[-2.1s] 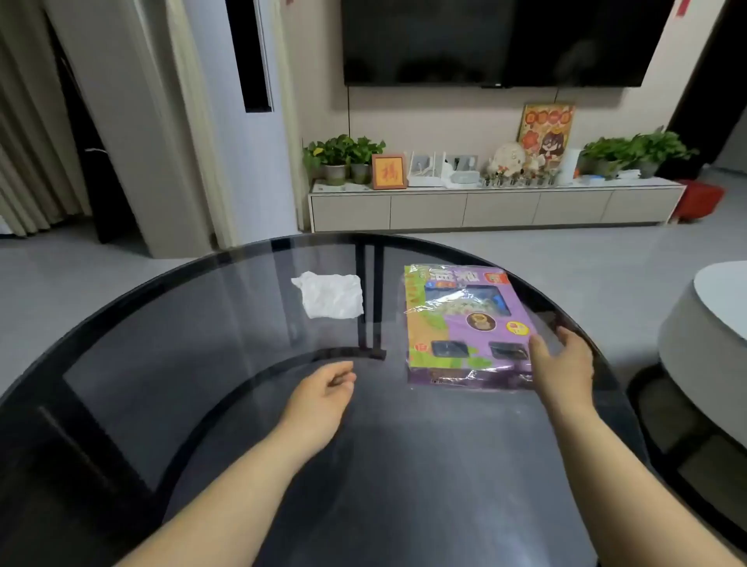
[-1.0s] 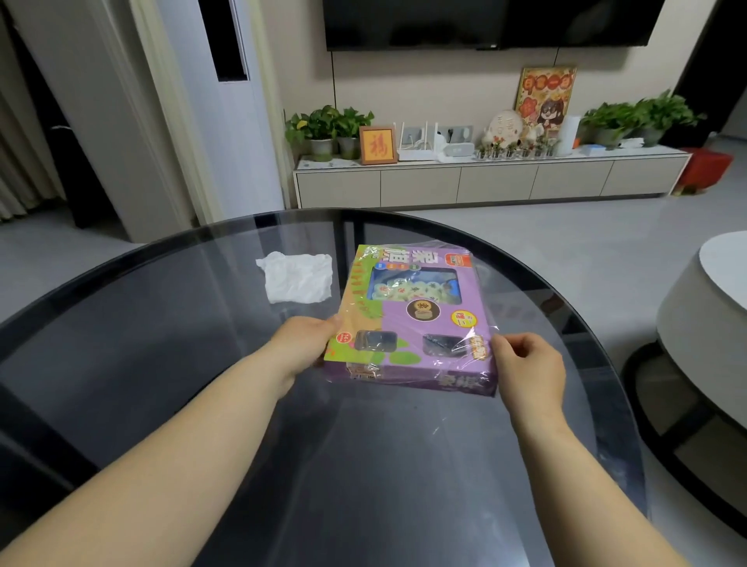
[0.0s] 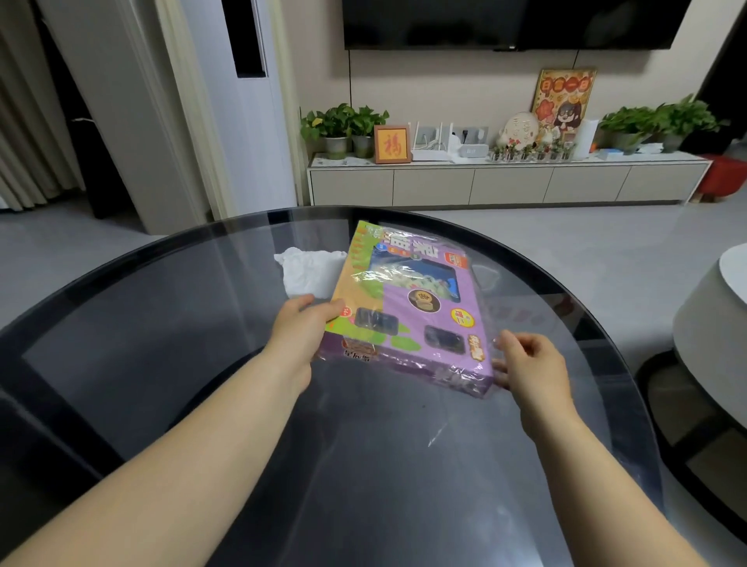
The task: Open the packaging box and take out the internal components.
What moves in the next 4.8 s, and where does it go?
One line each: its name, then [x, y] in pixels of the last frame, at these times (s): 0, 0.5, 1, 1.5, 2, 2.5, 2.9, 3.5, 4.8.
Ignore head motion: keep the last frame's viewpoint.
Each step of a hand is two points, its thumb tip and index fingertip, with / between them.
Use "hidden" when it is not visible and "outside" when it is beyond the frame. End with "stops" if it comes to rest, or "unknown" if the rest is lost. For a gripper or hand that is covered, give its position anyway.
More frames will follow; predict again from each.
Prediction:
purple cardboard chess box: [410, 304] [411, 305] [367, 311] [233, 296] [234, 315] [255, 331] [188, 362] [158, 431] [49, 454]
clear plastic wrapper: [420, 307] [424, 311] [469, 322] [445, 296] [396, 281] [384, 265] [353, 286] stops
blue chess case with clear lid: [413, 272] [410, 278] [375, 283] [235, 262] [239, 278] [258, 294] [168, 322] [131, 390] [51, 404]
metal wire puzzle: hidden hidden hidden [277, 327] [278, 351] [299, 365] [267, 365] hidden hidden
metal wire puzzle: hidden hidden hidden [186, 344] [187, 366] [208, 380] [171, 421] hidden hidden
left hand: [343, 302]/[331, 296] [349, 314]/[348, 325] [297, 319]/[296, 325] [148, 340]/[151, 341] [148, 359]/[157, 360] [172, 374]/[184, 377] [127, 434]/[133, 436] outside outside
right hand: [503, 336]/[495, 341] [482, 356]/[488, 367] [534, 337]/[507, 334] [496, 290]/[529, 271] [421, 319]/[400, 296] [440, 276]/[439, 243] [305, 397]/[295, 396] [234, 454]/[234, 465] [226, 464]/[171, 430]

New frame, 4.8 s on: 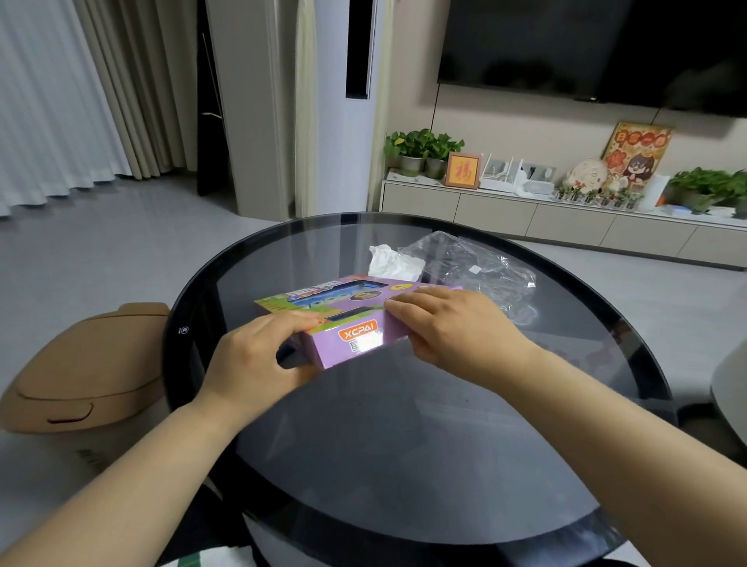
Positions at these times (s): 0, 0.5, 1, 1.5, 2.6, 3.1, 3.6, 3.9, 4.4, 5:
purple cardboard chess box: [350, 313] [348, 316] [346, 326] [357, 325] [359, 324] [355, 320] [322, 330] [318, 328] [316, 320] [297, 313]
clear plastic insert tray: hidden hidden [387, 357] [394, 354] [404, 370] [415, 393] [423, 388] [421, 388] [447, 389] [453, 396]
blue chess case with clear lid: [344, 292] [341, 296] [335, 305] [338, 305] [342, 308] [376, 351] [370, 359] [388, 363] [422, 367] [431, 376]
folded white chessboard paper: hidden hidden hidden hidden hidden [406, 362] [410, 360] [412, 359] [466, 371] [484, 379]
metal wire puzzle: hidden hidden hidden hidden hidden [439, 372] [440, 361] [443, 357] [503, 369] [517, 375]
metal wire puzzle: hidden hidden hidden hidden hidden [396, 403] [418, 404] [426, 401] [504, 417] [531, 429]
left hand: [324, 356]/[317, 317] [322, 360]/[321, 319] [340, 398]/[323, 340] [346, 343]/[338, 328] [351, 368]/[364, 350] [346, 367]/[354, 355] [360, 397]/[370, 375] [359, 392]/[366, 375] [341, 383]/[344, 375] [291, 373]/[298, 363]
right hand: [417, 345]/[396, 319] [409, 344]/[395, 328] [420, 313]/[400, 306] [468, 327]/[467, 310] [411, 363]/[418, 369] [449, 393]/[449, 395] [437, 363]/[460, 355] [459, 361]/[476, 350] [529, 373]/[542, 360] [538, 376]/[537, 344]

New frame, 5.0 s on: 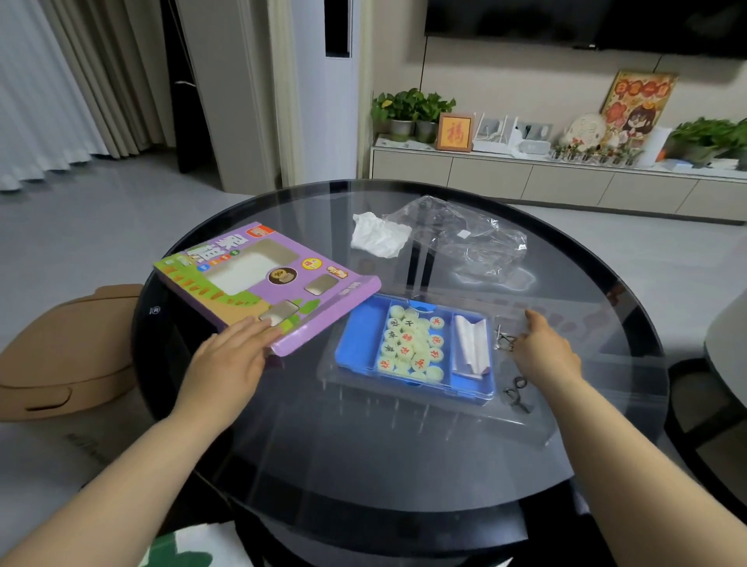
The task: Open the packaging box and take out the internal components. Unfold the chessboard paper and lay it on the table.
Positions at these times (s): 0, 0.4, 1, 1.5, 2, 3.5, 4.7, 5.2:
purple cardboard chess box: [264, 286] [244, 290] [247, 290] [304, 223] [534, 248] [545, 249] stops
blue chess case with clear lid: [416, 346] [431, 357] [424, 354] [424, 354] [424, 354] [424, 354] [427, 356] [446, 351]
folded white chessboard paper: [470, 346] [484, 353] [481, 348] [481, 348] [481, 348] [481, 348] hidden [507, 344]
metal wire puzzle: [504, 340] [513, 339] [524, 338] stops
metal wire puzzle: [517, 394] [536, 398] stops
left hand: [265, 350]/[275, 339] [200, 313]/[213, 297] [212, 303]/[188, 299] [251, 224]/[240, 201] [388, 276]/[397, 270] [377, 341]/[383, 309] [398, 423]/[354, 310] [397, 424]/[369, 313]
right hand: [527, 340]/[526, 308] [519, 331]/[524, 304] [306, 277]/[324, 287] [362, 223]/[362, 221] [575, 265]/[573, 262] [483, 326]/[481, 313] [409, 289]/[431, 302] [431, 314]/[428, 299]

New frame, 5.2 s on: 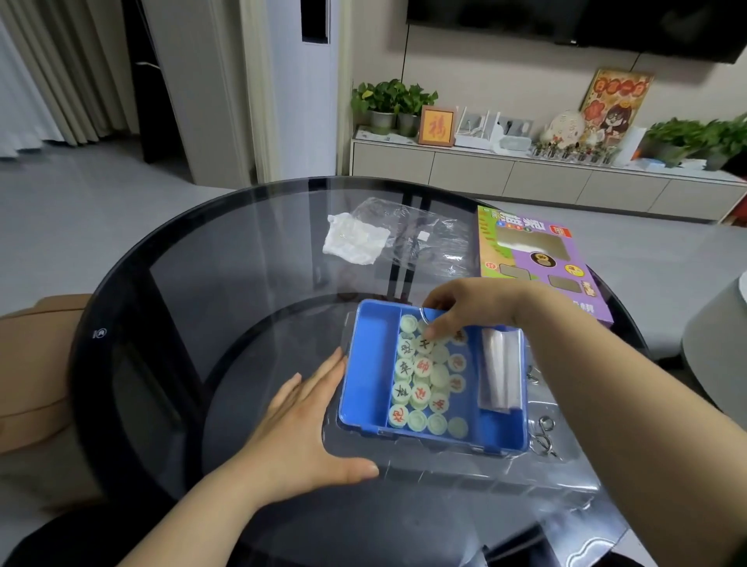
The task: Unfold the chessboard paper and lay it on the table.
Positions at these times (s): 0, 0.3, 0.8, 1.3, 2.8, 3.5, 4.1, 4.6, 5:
blue chess case with clear lid: [434, 376] [444, 364] [439, 299] [243, 306] [218, 350] stops
folded white chessboard paper: [500, 369] [513, 372] [472, 349] [263, 352] [225, 390] stops
white instruction leaflet: hidden hidden [430, 396] [430, 396] [442, 262] [421, 253] stops
metal wire puzzle: [533, 375] [533, 375] [533, 375] [533, 375] [533, 375] [533, 375] [533, 375] [498, 327] [476, 297]
left hand: [381, 475]/[348, 340] [383, 464]/[348, 346] [380, 404]/[347, 317] [192, 313]/[196, 290] [354, 332]/[357, 293] [351, 332]/[360, 303] [348, 378]/[369, 345] [343, 384]/[370, 348] [344, 384]/[366, 341]
right hand: [417, 336]/[414, 317] [441, 315]/[438, 310] [459, 265]/[460, 280] [410, 339]/[414, 329] [467, 262]/[467, 239] [454, 250]/[454, 231] [520, 355]/[500, 332] [511, 363]/[506, 327] [515, 353]/[505, 324]

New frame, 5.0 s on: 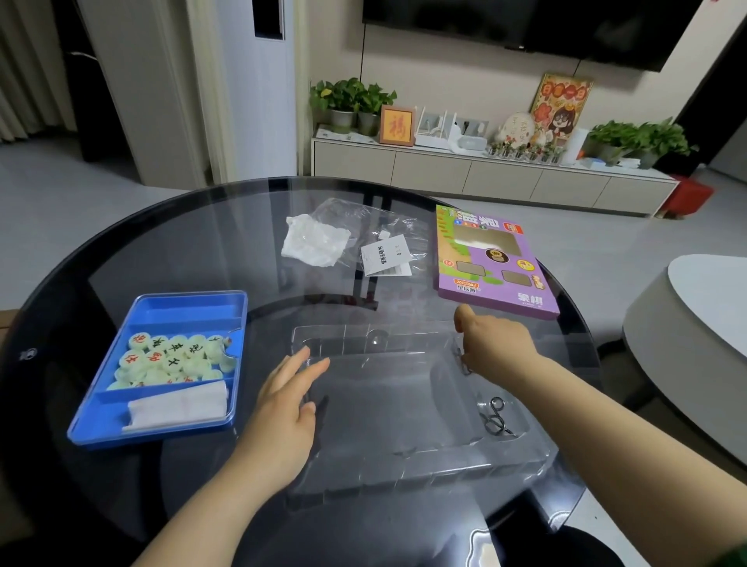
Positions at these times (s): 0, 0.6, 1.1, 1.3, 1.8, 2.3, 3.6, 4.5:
clear plastic insert tray: [409, 403] [409, 403] [409, 403] [409, 403] [409, 403] [409, 403] [409, 403] [495, 375]
metal wire puzzle: [433, 299] [411, 265] [345, 272] [345, 262] stops
metal wire puzzle: [495, 416] [495, 416] [495, 416] [495, 416] [490, 417] [494, 415] [347, 270] [347, 270]
left hand: [305, 390]/[326, 346] [318, 365]/[338, 324] [305, 354]/[322, 313] [303, 357]/[325, 319] [297, 361]/[316, 318] [298, 365]/[309, 315] [303, 356]/[305, 309] [417, 391]/[398, 345]
right hand: [472, 348]/[463, 320] [420, 253]/[404, 248] [354, 257]/[345, 253] [367, 249]/[357, 244] [493, 416]/[471, 397] [484, 421]/[484, 412] [366, 245]/[366, 243] [550, 366]/[538, 337]

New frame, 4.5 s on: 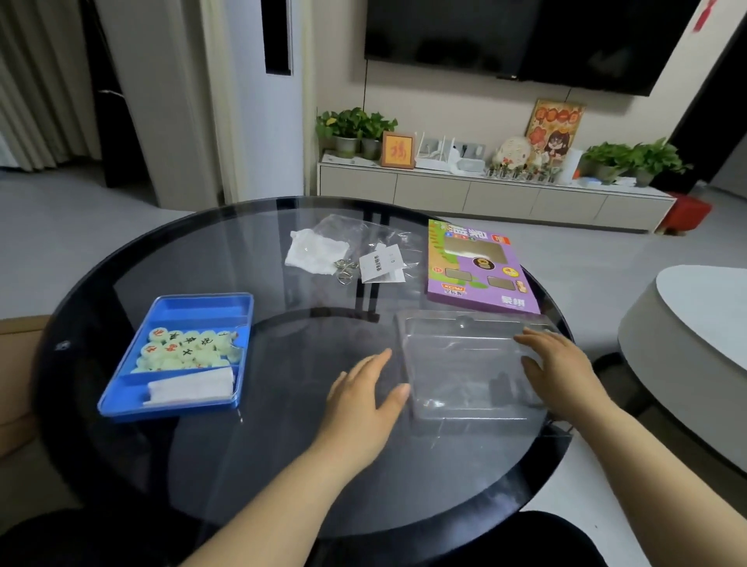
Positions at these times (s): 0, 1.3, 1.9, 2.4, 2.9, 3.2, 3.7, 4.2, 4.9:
blue chess case with clear lid: [184, 353] [181, 351] [180, 348] [183, 348] [176, 351] [188, 349] [188, 343] [183, 307] [178, 281]
folded white chessboard paper: [190, 386] [190, 386] [190, 386] [190, 386] [190, 386] [190, 386] [190, 386] [190, 386] [171, 249]
left hand: [398, 373]/[383, 336] [144, 364]/[123, 331] [185, 384]/[129, 325] [190, 396]/[146, 328] [62, 345]/[88, 342] [55, 349]/[46, 340] [92, 345]/[86, 352] [132, 338]/[120, 309] [141, 295]/[137, 270]
right hand: [524, 356]/[514, 331] [231, 330]/[231, 330] [249, 337]/[244, 329] [252, 328]/[248, 341] [259, 335]/[257, 353] [264, 321]/[277, 318] [221, 363]/[224, 335] [221, 316]/[229, 300] [227, 256]/[237, 273]

